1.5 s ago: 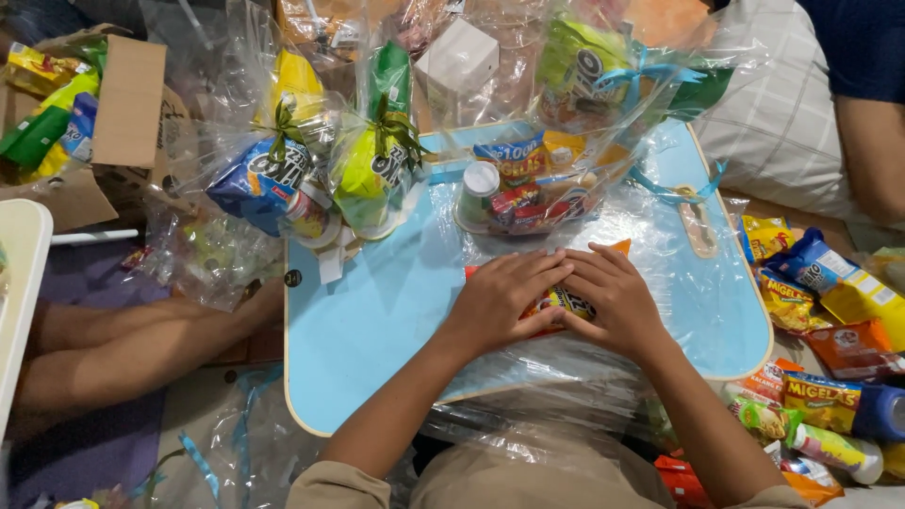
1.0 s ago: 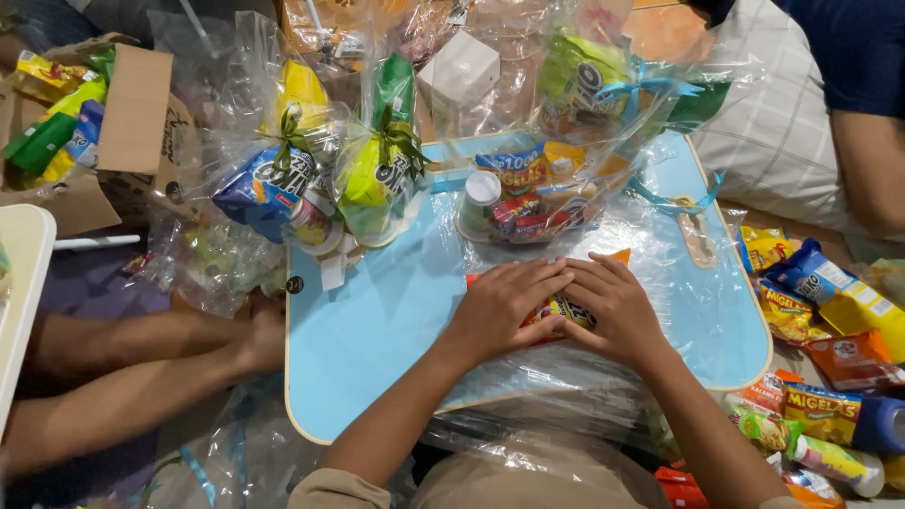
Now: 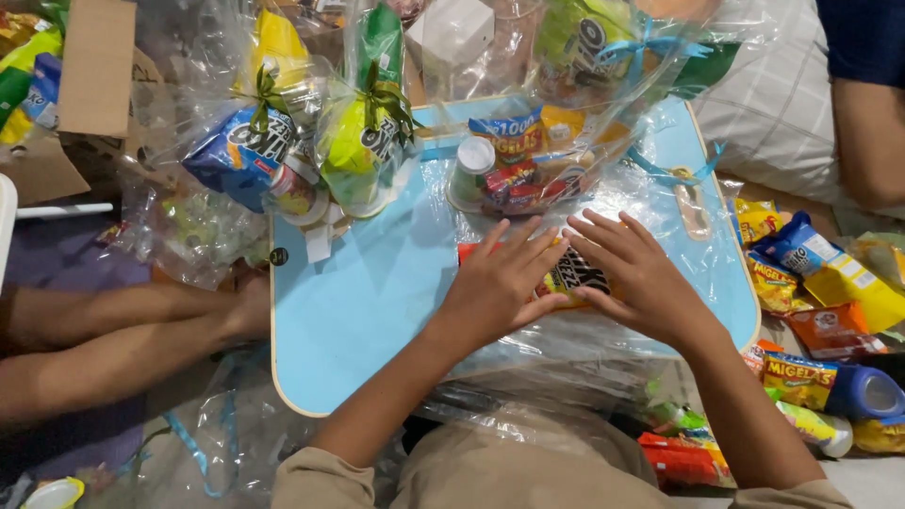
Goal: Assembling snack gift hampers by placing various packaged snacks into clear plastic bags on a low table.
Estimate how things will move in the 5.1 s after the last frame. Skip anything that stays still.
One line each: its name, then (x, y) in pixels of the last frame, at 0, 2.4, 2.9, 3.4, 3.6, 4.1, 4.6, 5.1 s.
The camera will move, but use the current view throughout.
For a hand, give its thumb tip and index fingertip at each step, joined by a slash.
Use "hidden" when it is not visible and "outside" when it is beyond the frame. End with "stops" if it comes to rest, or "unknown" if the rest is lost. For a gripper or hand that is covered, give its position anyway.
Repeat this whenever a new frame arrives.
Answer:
blue and yellow Migelas noodle sachet: (508, 134) hidden hidden (525, 141) stops
left hand: (570, 300)/(568, 240) (498, 189)/(466, 129) (498, 190)/(472, 138) (490, 185)/(466, 137) (486, 186)/(464, 137) (486, 188)/(464, 139) stops

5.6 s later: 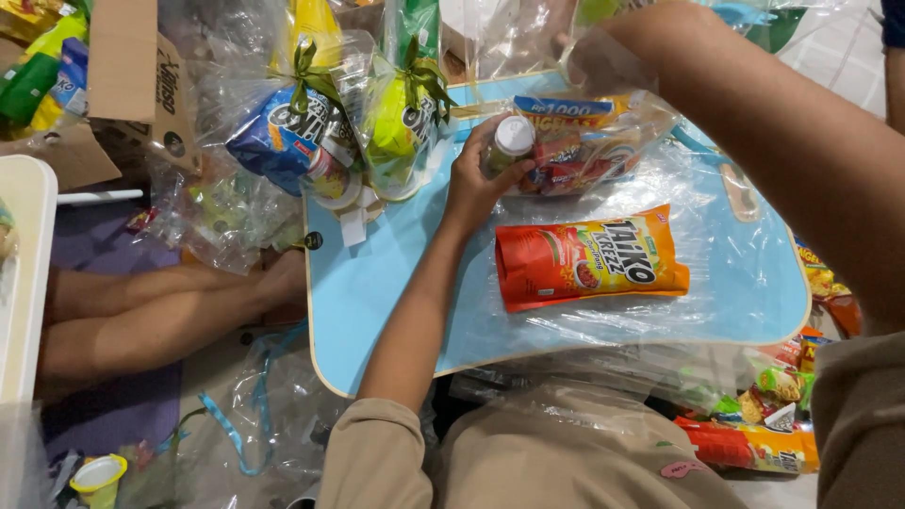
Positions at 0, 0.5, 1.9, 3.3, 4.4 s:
right hand: (595, 82)/(586, 85) (599, 95)/(580, 86) (588, 103)/(589, 78) (583, 107)/(583, 89) (579, 108)/(579, 99)

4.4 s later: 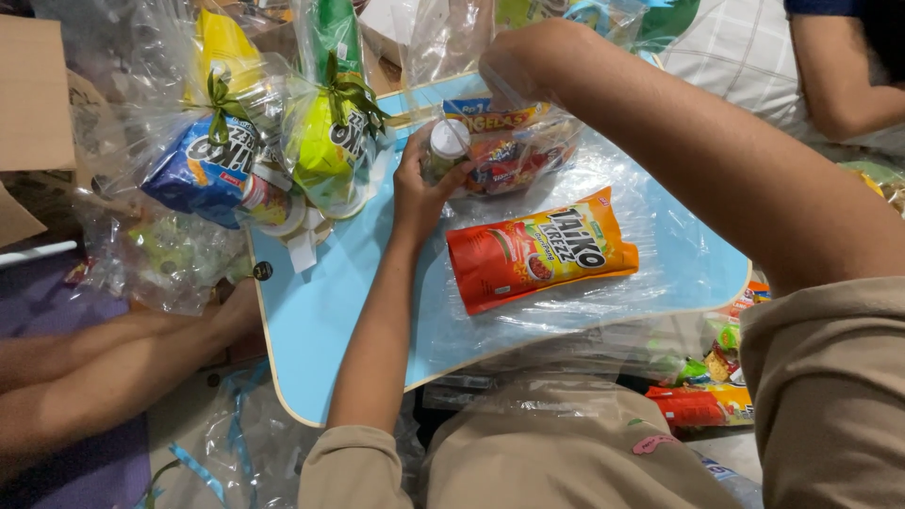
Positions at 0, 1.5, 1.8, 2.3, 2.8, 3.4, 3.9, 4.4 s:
right hand: (508, 103)/(508, 93) (503, 105)/(503, 83) (506, 108)/(507, 87) (505, 98)/(492, 97) (500, 120)/(467, 89) (491, 103)/(471, 97) (502, 52)/(481, 42) (807, 190)/(811, 183)

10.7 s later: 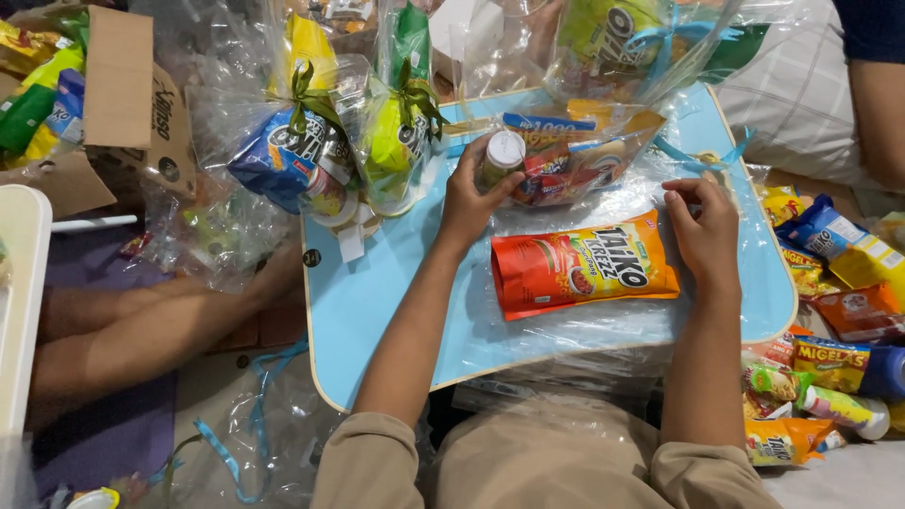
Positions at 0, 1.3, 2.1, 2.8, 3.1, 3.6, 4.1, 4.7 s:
left hand: (523, 180)/(497, 137) (526, 178)/(496, 136) (524, 181)/(496, 137) (530, 184)/(460, 118) (543, 205)/(443, 119) (590, 253)/(580, 240) (584, 236)/(577, 230) (582, 234)/(577, 232)
right hand: (669, 196)/(667, 188) (670, 196)/(667, 188) (732, 178)/(739, 171) (535, 297)/(525, 260) (540, 302)/(530, 258) (542, 287)/(546, 278) (542, 276)/(549, 272) (544, 275)/(550, 271)

